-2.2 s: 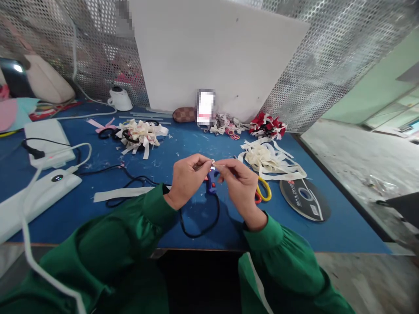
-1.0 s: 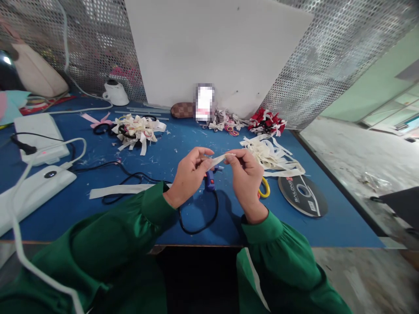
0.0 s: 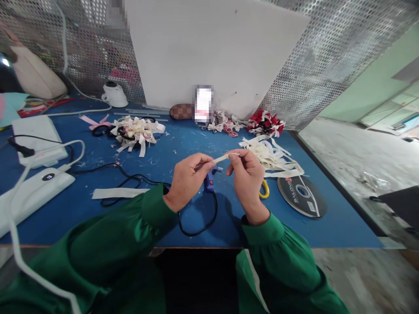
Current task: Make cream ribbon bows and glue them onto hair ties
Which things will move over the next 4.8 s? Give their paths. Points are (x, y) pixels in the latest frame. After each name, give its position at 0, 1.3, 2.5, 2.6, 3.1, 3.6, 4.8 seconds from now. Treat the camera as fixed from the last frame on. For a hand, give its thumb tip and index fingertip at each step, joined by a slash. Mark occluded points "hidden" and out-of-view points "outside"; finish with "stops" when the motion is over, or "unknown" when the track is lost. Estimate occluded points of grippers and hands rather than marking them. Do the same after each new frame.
cream ribbon strip: (221, 159) (216, 162) stops
right hand: (232, 153)/(229, 156) (220, 161)/(218, 162) (229, 156)/(225, 158) (228, 156)/(224, 157) (220, 161)/(219, 159) (218, 162)/(219, 163) (230, 155)/(226, 158)

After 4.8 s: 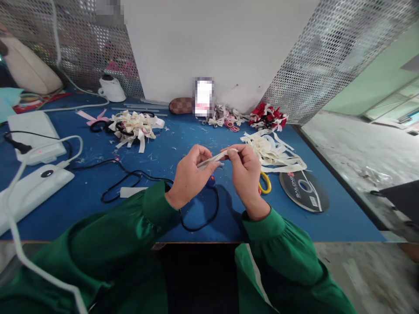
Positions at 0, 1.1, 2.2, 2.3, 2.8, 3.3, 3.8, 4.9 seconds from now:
left hand: (219, 163)/(210, 159) (211, 157)/(211, 164) (216, 160)/(218, 161) (215, 158)/(216, 158) (216, 160)/(208, 164) (215, 158)/(211, 161) (214, 158)/(214, 160) (214, 155)/(211, 157)
right hand: (231, 149)/(227, 153) (220, 156)/(219, 158) (220, 156)/(216, 155) (224, 153)/(221, 153) (229, 149)/(226, 151) (228, 150)/(225, 152) (219, 156)/(217, 156) (228, 150)/(224, 152)

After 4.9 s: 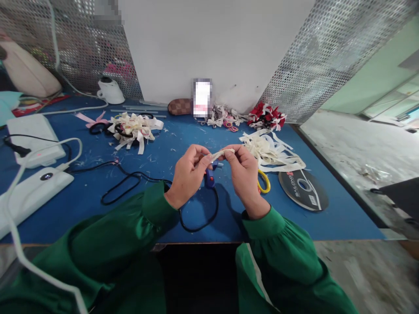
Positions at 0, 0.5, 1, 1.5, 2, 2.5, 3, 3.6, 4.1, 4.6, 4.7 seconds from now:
right hand: (227, 151)/(223, 152) (226, 150)/(224, 152) (226, 152)/(223, 154) (217, 156)/(215, 158) (217, 155)/(215, 154) (223, 152)/(221, 153) (227, 150)/(224, 152) (216, 158)/(214, 161) (218, 155)/(215, 156) (221, 154)/(220, 156) (225, 152)/(223, 154)

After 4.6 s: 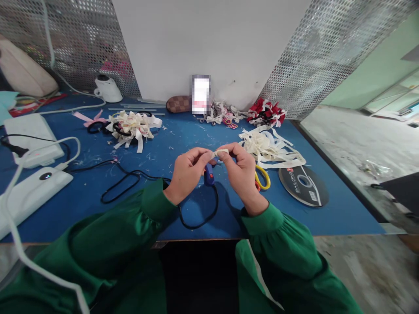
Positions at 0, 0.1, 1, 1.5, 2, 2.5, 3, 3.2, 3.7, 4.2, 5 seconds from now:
left hand: (212, 153)/(214, 156) (208, 148)/(209, 152) (214, 154)/(211, 156) (212, 155)/(214, 156) (211, 157)/(215, 158) (210, 157)/(216, 158) (212, 157)/(215, 160) (207, 152)/(209, 154) (214, 157)/(205, 159) (211, 153)/(203, 158) (209, 156)/(211, 161)

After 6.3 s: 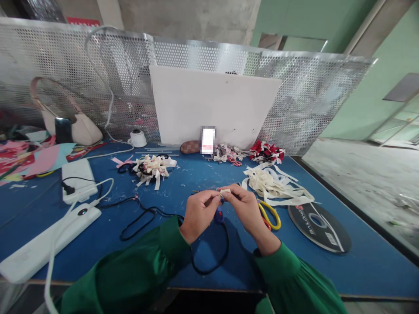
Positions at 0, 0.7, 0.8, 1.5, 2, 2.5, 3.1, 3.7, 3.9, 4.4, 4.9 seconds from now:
left hand: (221, 196)/(225, 197) (223, 197)/(217, 195) (223, 198)/(217, 199) (219, 193)/(215, 198) (219, 193)/(215, 193) (218, 193)/(218, 197) (220, 195)/(224, 198) (221, 196)/(225, 197) (222, 196)/(224, 200) (222, 196)/(223, 201) (216, 191)/(219, 189)
right hand: (223, 192)/(220, 193) (229, 188)/(227, 191) (229, 188)/(227, 190) (229, 188)/(228, 190) (229, 189)/(228, 191) (223, 194)/(222, 199) (223, 192)/(222, 193) (224, 192)/(221, 196) (225, 193)/(223, 200) (226, 192)/(224, 198) (232, 186)/(230, 189)

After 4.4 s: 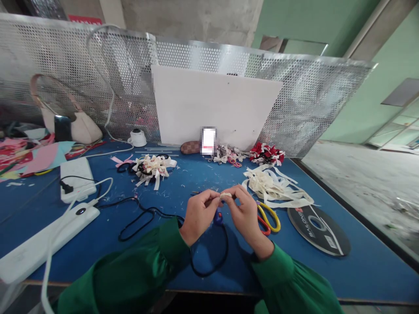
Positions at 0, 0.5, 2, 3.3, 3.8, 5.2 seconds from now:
left hand: (222, 197)/(223, 202) (216, 192)/(219, 190) (219, 193)/(220, 196) (220, 194)/(221, 193) (225, 200)/(218, 200) (223, 196)/(226, 197)
right hand: (226, 193)/(224, 200) (232, 188)/(230, 190) (223, 195)/(222, 200) (230, 190)/(229, 191) (232, 188)/(232, 189) (225, 193)/(224, 195)

